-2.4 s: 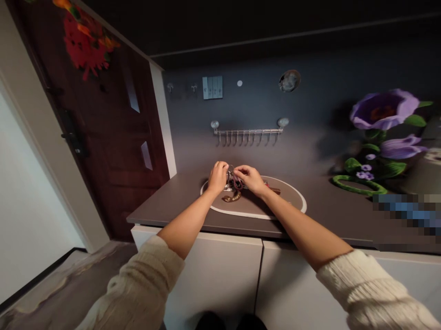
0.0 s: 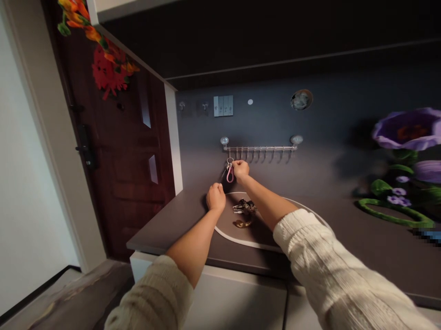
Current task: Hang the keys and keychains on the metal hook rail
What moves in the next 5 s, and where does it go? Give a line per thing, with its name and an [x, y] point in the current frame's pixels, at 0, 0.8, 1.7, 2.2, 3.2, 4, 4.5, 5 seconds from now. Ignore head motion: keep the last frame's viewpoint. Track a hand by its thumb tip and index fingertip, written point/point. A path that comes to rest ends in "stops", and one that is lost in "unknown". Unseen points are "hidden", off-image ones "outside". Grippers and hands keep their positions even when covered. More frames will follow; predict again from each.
small ring of silver keys: [238, 208] [238, 208] [238, 208] [239, 208] [240, 195] [247, 198] [246, 197] [244, 195]
left hand: [220, 185]/[222, 188] [230, 189]/[232, 193] [241, 204]/[241, 204] [240, 199]/[241, 201] [239, 193]/[240, 196] [242, 193]/[243, 194] [242, 191]/[243, 194] [242, 188]/[242, 191]
right hand: [233, 162]/[231, 164] [243, 176]/[243, 176] [250, 206]/[246, 205] [248, 205]/[245, 204] [249, 195]/[247, 197] [250, 190]/[250, 193] [246, 191]/[249, 194] [246, 190]/[248, 193]

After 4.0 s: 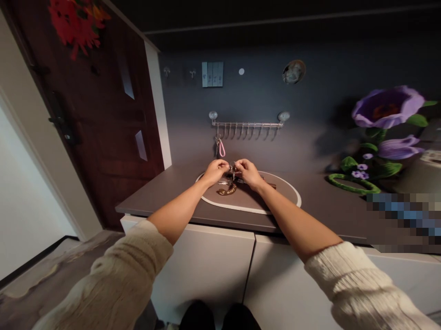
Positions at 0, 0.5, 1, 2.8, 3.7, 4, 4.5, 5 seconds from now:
small ring of silver keys: [232, 171] [231, 170] [230, 168] hidden [225, 144] stops
left hand: [228, 167]/[229, 167] [228, 164]/[229, 167] [228, 162]/[228, 165] [219, 162]/[222, 166] [220, 163]/[224, 166] [222, 165]/[224, 166] [229, 175]/[229, 177] [230, 182]/[229, 183]

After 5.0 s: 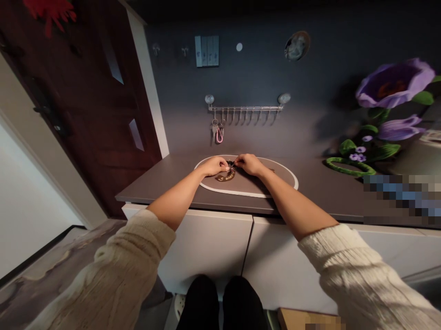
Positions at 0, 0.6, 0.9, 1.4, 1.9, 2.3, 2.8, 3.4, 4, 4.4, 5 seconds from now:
keychain with brown and gold strap: [225, 177] [226, 176] [225, 176] [225, 174] [223, 172] [225, 168] [229, 168] [230, 167] [233, 164] [234, 144] [232, 134]
left hand: [229, 169]/[228, 170] [227, 165]/[226, 165] [226, 163]/[226, 163] [225, 156]/[225, 157] [224, 150]/[223, 151] [225, 152]/[225, 152] [231, 155]/[228, 151] [226, 148]/[226, 151] [225, 145]/[225, 147] [222, 148]/[223, 155] [221, 149]/[222, 155]
right hand: [236, 164]/[234, 165] [236, 163]/[233, 164] [235, 163]/[232, 163] [232, 160]/[231, 162] [229, 155]/[231, 158] [233, 148]/[234, 152] [235, 148]/[235, 151] [231, 150]/[232, 152] [230, 146]/[231, 150] [232, 128]/[233, 132] [231, 119]/[230, 120]

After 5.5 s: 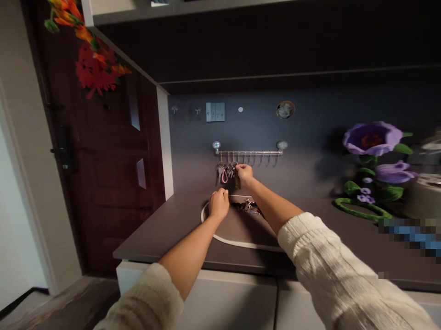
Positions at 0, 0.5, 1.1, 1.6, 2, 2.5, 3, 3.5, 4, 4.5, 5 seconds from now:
small black-headed key on ring: hidden hidden hidden [236, 205] [236, 205] [235, 204] [235, 199] [236, 199] [236, 199] [239, 200] [244, 197]
left hand: [226, 191]/[227, 196] [226, 192]/[227, 195] [229, 199]/[229, 199] [233, 205]/[232, 202] [232, 204]/[233, 204] [231, 200]/[231, 203] [232, 193]/[234, 197] [238, 195]/[238, 199] [233, 194]/[232, 198] [236, 200]/[236, 201] [239, 199]/[238, 204]

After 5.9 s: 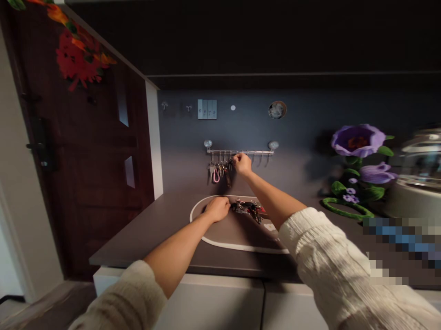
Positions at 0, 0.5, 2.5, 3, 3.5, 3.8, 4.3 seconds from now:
right hand: [235, 158]/[232, 159] [234, 161]/[231, 162] [242, 202]/[238, 201] [242, 203]/[238, 201] [241, 202]/[238, 201] [240, 203]/[238, 201] [236, 204]/[235, 199]

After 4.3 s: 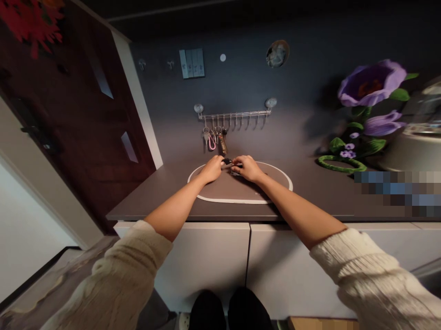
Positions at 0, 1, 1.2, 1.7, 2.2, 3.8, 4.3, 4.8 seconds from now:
dark key bunch on ring: [227, 163] [229, 162] [229, 163] [229, 166] [229, 162] [230, 131] stops
left hand: [222, 163]/[225, 165] [227, 165]/[228, 165] [227, 164]/[229, 164] [227, 161]/[228, 163] [228, 158]/[228, 159] [230, 171]/[228, 173] stops
right hand: [232, 168]/[232, 164] [234, 158]/[233, 160] [234, 158]/[233, 160] [232, 160]/[233, 165] [232, 159]/[233, 159] [234, 124]/[233, 127] [235, 129]/[234, 131] unknown

